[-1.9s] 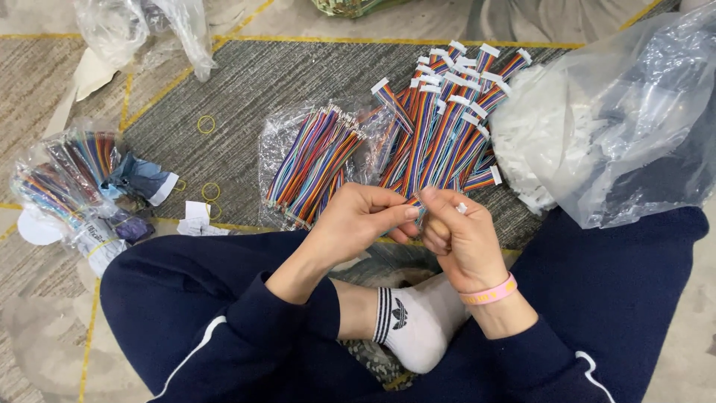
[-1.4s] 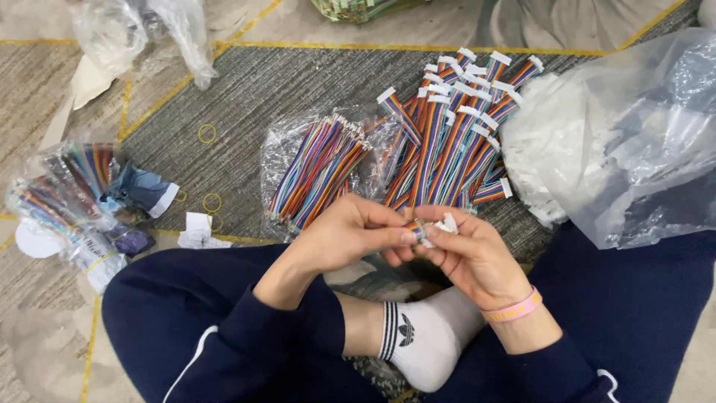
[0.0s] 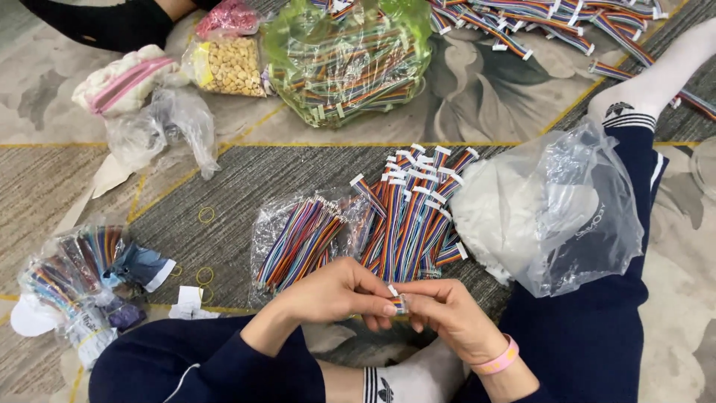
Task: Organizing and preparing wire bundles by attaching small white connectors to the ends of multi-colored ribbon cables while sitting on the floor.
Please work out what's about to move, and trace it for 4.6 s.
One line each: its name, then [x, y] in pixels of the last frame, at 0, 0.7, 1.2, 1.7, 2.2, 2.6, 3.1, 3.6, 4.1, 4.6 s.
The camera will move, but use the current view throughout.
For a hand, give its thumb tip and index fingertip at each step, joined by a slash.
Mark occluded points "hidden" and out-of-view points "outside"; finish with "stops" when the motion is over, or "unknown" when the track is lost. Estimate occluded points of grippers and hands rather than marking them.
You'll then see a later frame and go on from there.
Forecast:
rainbow ribbon cable: [394, 305] [341, 301] [341, 300] [389, 288] [385, 281] [386, 278] [383, 285] [384, 284] [357, 293] [348, 301]
small white connector: [393, 291] [403, 285] [399, 284] [400, 286] [398, 277] stops
left hand: [387, 310]/[394, 315] [385, 298]/[388, 300] [383, 296]/[384, 298] [385, 294]/[385, 300] [383, 290]/[388, 298] [385, 286]/[387, 295] [382, 272]/[387, 283] [380, 277]/[385, 292] [374, 276]/[382, 284] [377, 282]/[380, 291]
right hand: [409, 304]/[392, 295] [412, 290]/[403, 279] [407, 289]/[401, 277] [404, 290]/[403, 283] [397, 283]/[399, 278] [395, 282]/[396, 276] [400, 280]/[397, 274] stops

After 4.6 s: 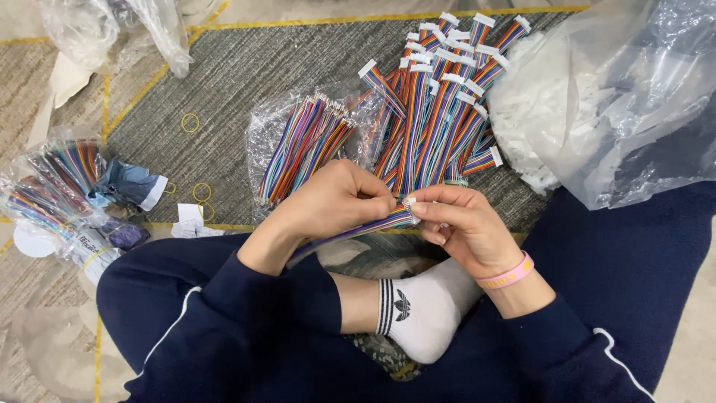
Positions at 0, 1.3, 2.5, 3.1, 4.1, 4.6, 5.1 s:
rainbow ribbon cable: [349, 233] [319, 211] [398, 195] [415, 144] stops
small white connector: [409, 204] [411, 201] [442, 175] [473, 115] stops
small white connector: hidden [439, 207] [474, 184] [487, 187] hidden hidden hidden
rainbow ribbon cable: hidden hidden hidden hidden [367, 194] [390, 127] [353, 153]
left hand: [382, 210]/[386, 221] [388, 200]/[399, 209] [376, 209]/[379, 211] [290, 155]/[276, 148] [317, 133]/[329, 168] [395, 205]/[407, 202] [358, 160]/[373, 161]
right hand: [413, 208]/[407, 198] [407, 207]/[406, 201] [444, 178]/[444, 171] [486, 149]/[474, 148] [399, 273]/[379, 286] [397, 211]/[389, 208] [382, 231]/[381, 233]

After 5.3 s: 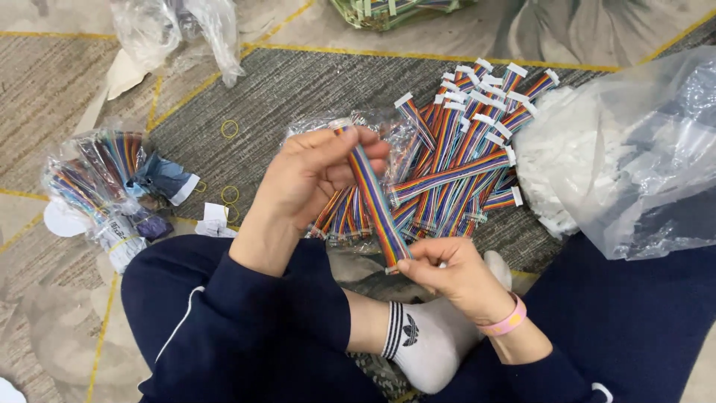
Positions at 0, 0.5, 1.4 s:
rainbow ribbon cable: [373, 196] [391, 263] [402, 264]
left hand: [346, 131]/[368, 136] [440, 237]/[439, 245] [444, 238]/[443, 251]
right hand: [403, 269]/[398, 268] [444, 211]/[432, 208] [458, 207]/[433, 208]

